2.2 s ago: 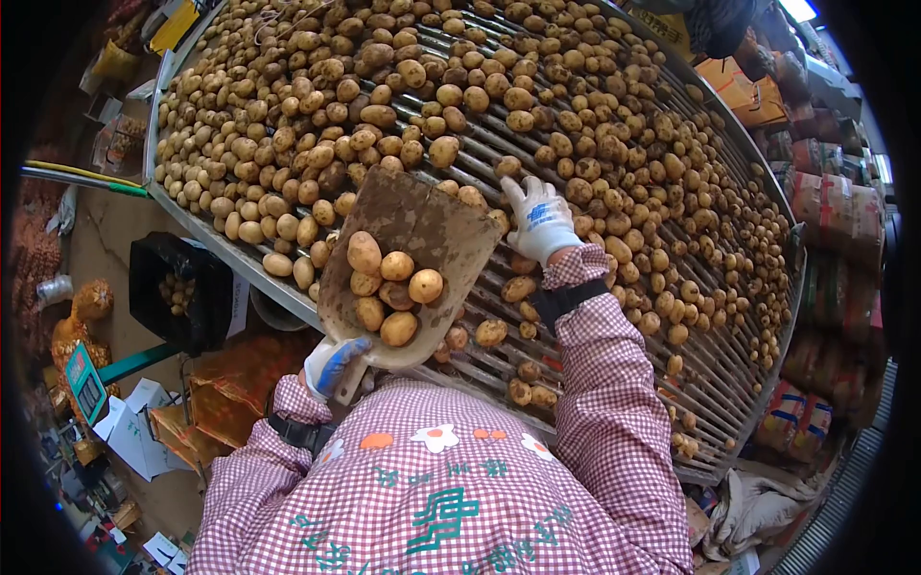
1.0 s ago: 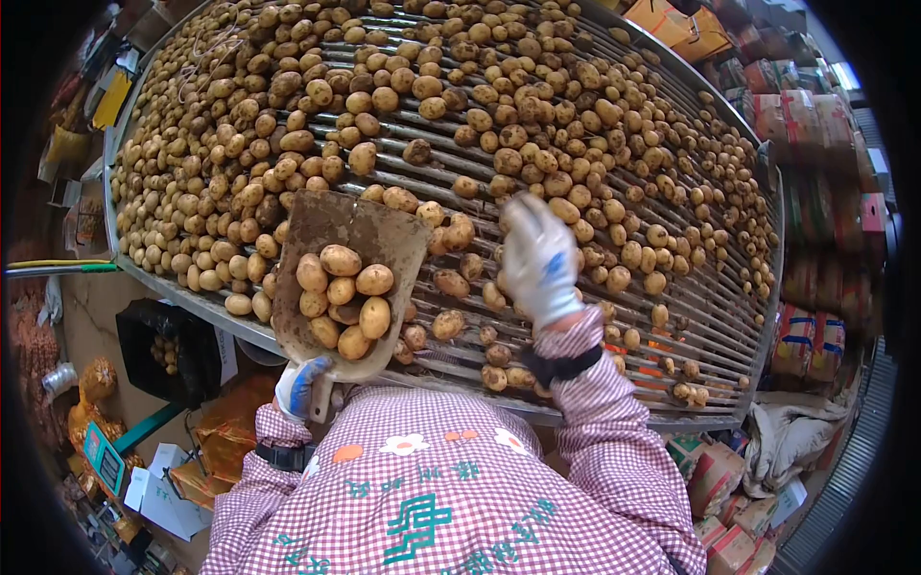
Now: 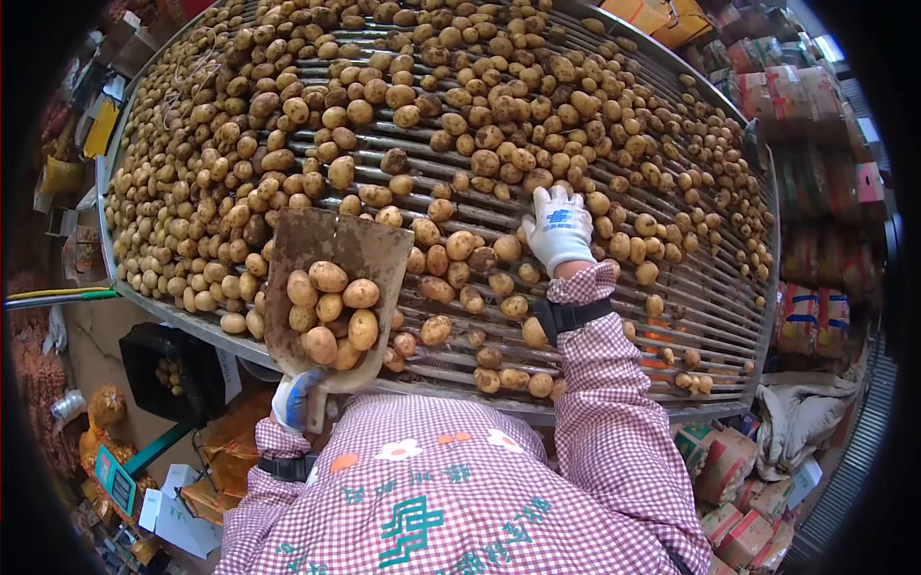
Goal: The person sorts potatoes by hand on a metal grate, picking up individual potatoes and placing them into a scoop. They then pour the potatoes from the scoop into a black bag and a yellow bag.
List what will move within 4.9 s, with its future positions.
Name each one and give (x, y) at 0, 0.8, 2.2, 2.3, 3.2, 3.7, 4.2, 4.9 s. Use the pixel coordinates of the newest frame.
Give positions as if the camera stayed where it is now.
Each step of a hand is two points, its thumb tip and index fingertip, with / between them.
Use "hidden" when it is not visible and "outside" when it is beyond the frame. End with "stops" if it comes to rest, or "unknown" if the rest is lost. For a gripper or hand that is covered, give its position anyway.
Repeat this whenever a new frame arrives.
dirty beige scoop: (335, 295) (337, 293) (431, 325) (426, 322) (429, 322) (415, 327) (371, 326) (175, 420)
oval yellow potato: (547, 201) hidden (475, 304) (471, 300) (479, 296) (474, 300) (416, 292) hidden
round yellow potato: hidden hidden (598, 204) (592, 201) (541, 236) (444, 281) (377, 280) hidden
round yellow potato: hidden hidden hidden hidden (526, 213) (415, 278) (342, 259) hidden
left hand: (315, 374)/(324, 358) (314, 373)/(325, 356) (404, 403)/(410, 384) (403, 399)/(407, 380) (406, 399)/(415, 387) (405, 408)/(410, 393) (384, 413)/(383, 399) (189, 421)/(198, 421)
right hand: (528, 219)/(543, 199) (525, 190)/(548, 163) (593, 205)/(596, 183) (583, 203)/(589, 183) (563, 202)/(524, 193) (465, 282)/(439, 262) (486, 223)/(452, 201) (396, 346)/(370, 311)

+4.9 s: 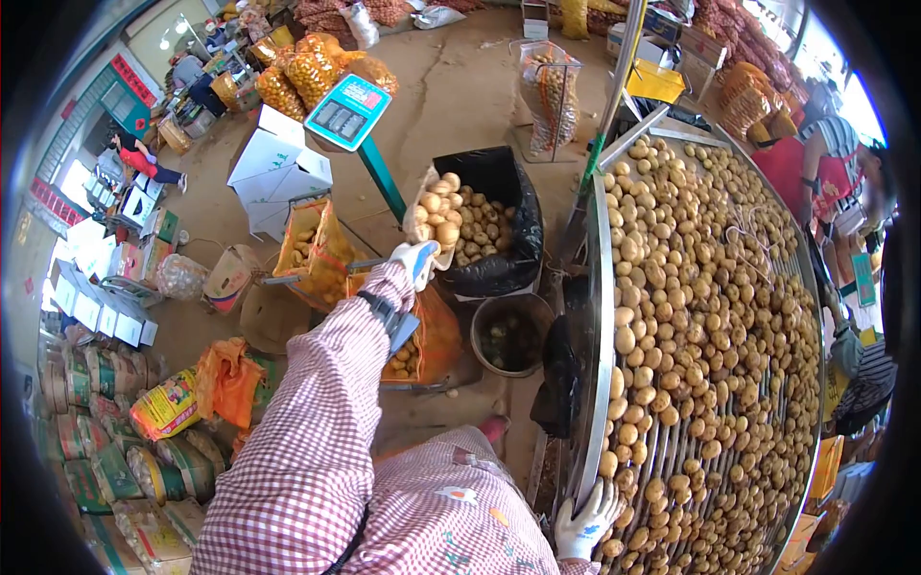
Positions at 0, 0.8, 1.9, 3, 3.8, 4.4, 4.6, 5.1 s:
dirty beige scoop: (435, 218) (564, 347) (623, 533) (622, 557) (617, 526) (614, 517) (617, 528) (615, 527)
left hand: (437, 242)/(435, 252) (515, 391)/(520, 414) (568, 542)/(560, 539) (564, 563)/(542, 558) (564, 533)/(557, 533) (563, 527)/(553, 528) (568, 537)/(554, 542) (560, 531)/(548, 538)
right hand: (571, 504)/(605, 482) (574, 504)/(604, 484) outside outside outside outside outside outside

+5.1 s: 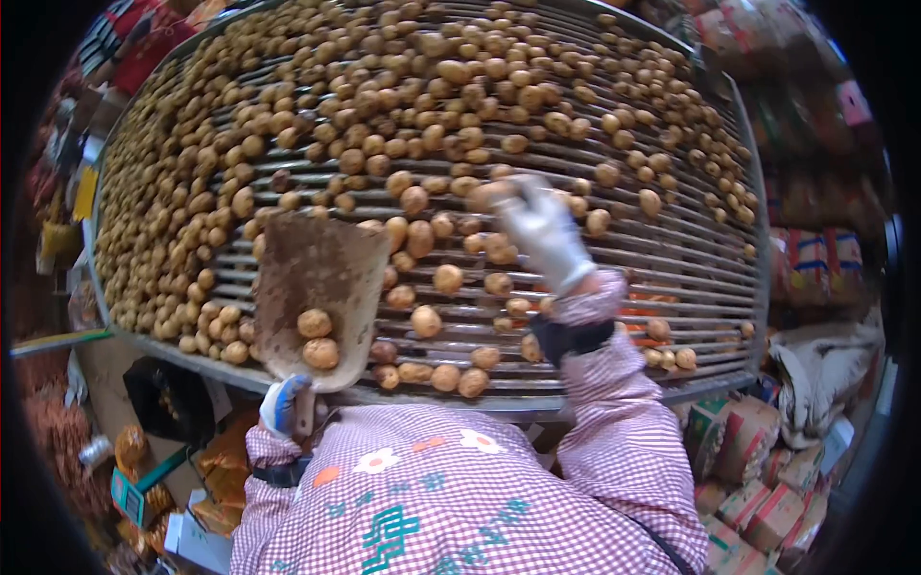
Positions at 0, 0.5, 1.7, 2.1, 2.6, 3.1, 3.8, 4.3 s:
dirty beige scoop: (319, 298) (318, 301) (314, 300) (310, 300) (323, 295) (317, 295) (304, 294) (254, 303)
speckled potato: (314, 323) (294, 304) (290, 306) (283, 309) (290, 312) (289, 310) (279, 308) (235, 311)
speckled potato: (321, 352) (322, 354) (320, 352) (316, 353) (323, 355) (318, 351) (306, 349) (247, 357)
round yellow potato: (489, 196) (339, 332) (336, 328) (330, 326) (341, 329) (338, 325) (322, 319) (264, 335)
oval yellow potato: hidden hidden (462, 123) (289, 282) (300, 287) (299, 281) (283, 276) (245, 285)
long yellow potato: hidden hidden (453, 71) (453, 71) (453, 71) (332, 162) (311, 258) (271, 276)
left hand: (299, 376)/(316, 383) (299, 380)/(313, 384) (299, 377)/(315, 377) (293, 378)/(309, 385) (299, 377)/(314, 378) (298, 375)/(312, 366) (287, 372)/(306, 379) (229, 374)/(248, 374)
right hand: (494, 193)/(492, 198) (626, 198)/(640, 182) (458, 126)/(471, 117) (544, 129)/(545, 106) (445, 71)/(454, 49) (341, 144)/(333, 129) (338, 154)/(337, 131) (338, 166)/(340, 141)

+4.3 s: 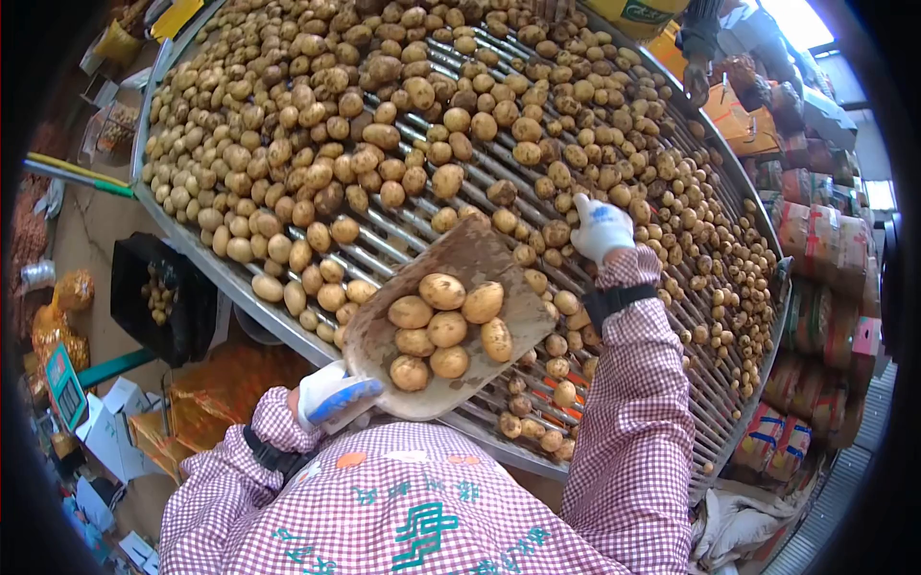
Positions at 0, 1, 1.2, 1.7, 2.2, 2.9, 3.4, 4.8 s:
dirty beige scoop: (446, 319) (376, 254) (379, 254) (378, 252) (380, 251) (377, 237) (366, 244) (121, 352)
speckled potato: (410, 312) (316, 276) (318, 275) (321, 270) hidden hidden hidden hidden
oval yellow potato: (442, 292) (374, 235) (377, 233) hidden hidden hidden hidden hidden
long yellow potato: (482, 302) (413, 247) (416, 246) (413, 229) (415, 230) (406, 212) (398, 211) hidden
round yellow potato: hidden hidden hidden hidden hidden (510, 137) (369, 169) hidden
left hand: (381, 387)/(389, 385) (305, 310)/(324, 315) (308, 307)/(326, 309) (314, 306)/(329, 315) (313, 307)/(330, 311) (314, 307)/(318, 323) (314, 318)/(331, 312) (145, 365)/(148, 375)
right hand: (576, 231)/(581, 204) (486, 138)/(501, 111) (467, 133)/(483, 105) (405, 166)/(406, 143) (429, 137)/(443, 112) (505, 142)/(516, 113) (427, 155)/(411, 132) (417, 327)/(413, 310)

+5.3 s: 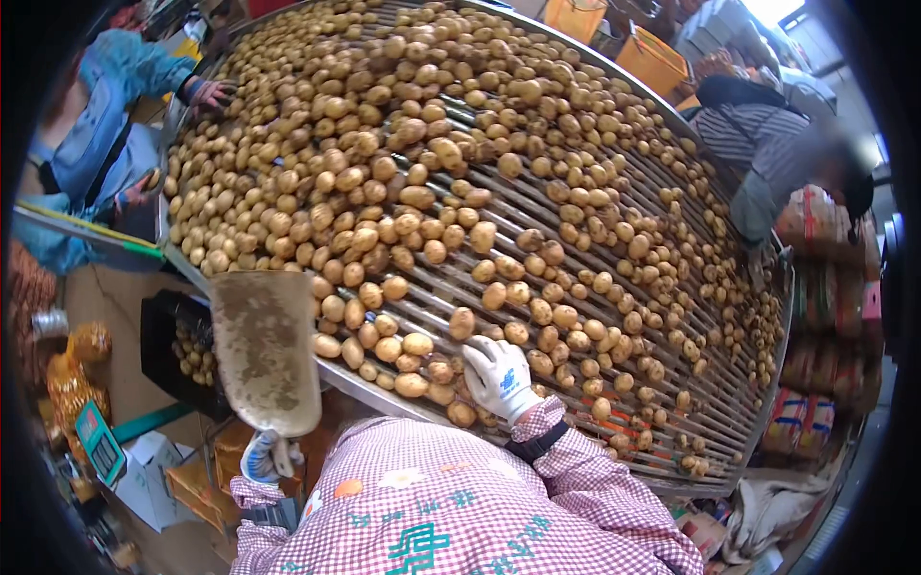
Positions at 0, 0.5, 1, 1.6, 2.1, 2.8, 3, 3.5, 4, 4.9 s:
dirty beige scoop: (266, 349) (407, 323) (419, 318) (416, 311) (415, 311) (417, 312) (416, 312) (410, 312) stops
round tan potato: hidden hidden hidden (358, 358) (374, 333) (402, 343) (396, 348) stops
round tan potato: hidden hidden hidden (393, 352) (398, 322) (392, 315) (367, 334) (370, 326) stops
round tan potato: hidden hidden hidden hidden hidden (421, 310) (415, 338) (394, 318) stops
oval brown potato: hidden hidden hidden hidden hidden hidden hidden (585, 170) (521, 227) (417, 344)
left hand: (268, 430)/(282, 418) (355, 389)/(364, 395) (361, 372)/(370, 379) (370, 375)/(371, 381) (369, 365)/(373, 385) (367, 366)/(372, 384) (367, 369)/(371, 387) (364, 376)/(371, 380) (370, 370)/(377, 378) (370, 369)/(372, 380)
right hand: (470, 367)/(466, 350) (549, 198)/(558, 179) (496, 174)/(508, 149) (578, 172)/(591, 155) (512, 231)/(501, 203) (522, 224)/(519, 200) (591, 221)/(613, 202) (584, 175)/(595, 162) (535, 213)/(539, 193) (590, 212)/(593, 198)

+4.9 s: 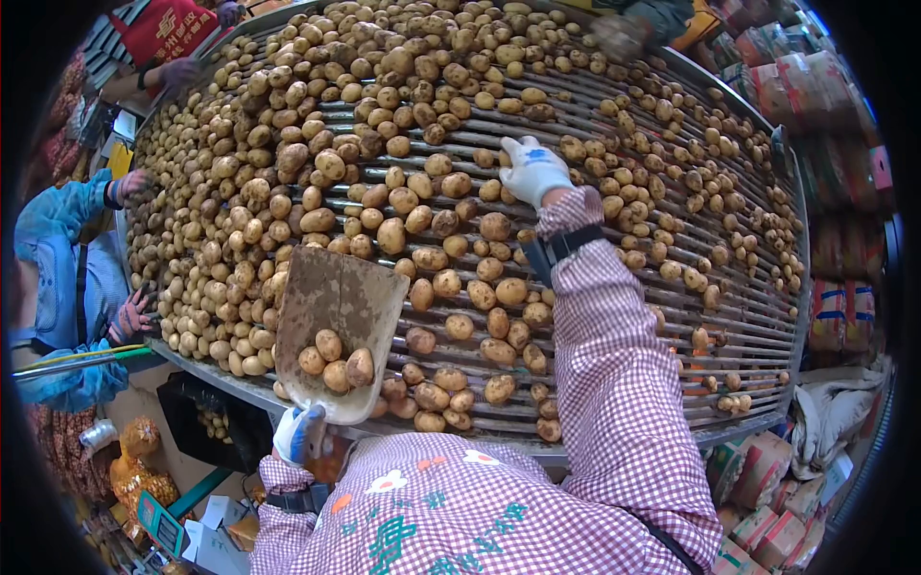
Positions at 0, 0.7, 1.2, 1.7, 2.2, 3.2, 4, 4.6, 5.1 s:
dirty beige scoop: (338, 333) (337, 332) (328, 330) (331, 330) (331, 331) (331, 333) (326, 334) (315, 326) (318, 328)
oval brown potato: (360, 367) (356, 362) (352, 360) (352, 361) (352, 362) (353, 359) (350, 369) (341, 358) (342, 357)
round tan potato: hidden (448, 231) (386, 311) (352, 329) (352, 327) (352, 327) (353, 335) (339, 320) (339, 322)
right hand: (503, 161)/(507, 143) (450, 237)/(452, 205) (438, 284)/(437, 233) (579, 254)/(573, 219) (603, 289)/(610, 262) (586, 322)/(597, 301) (447, 328)/(438, 287) (397, 218)/(385, 187) (421, 193)/(413, 181)

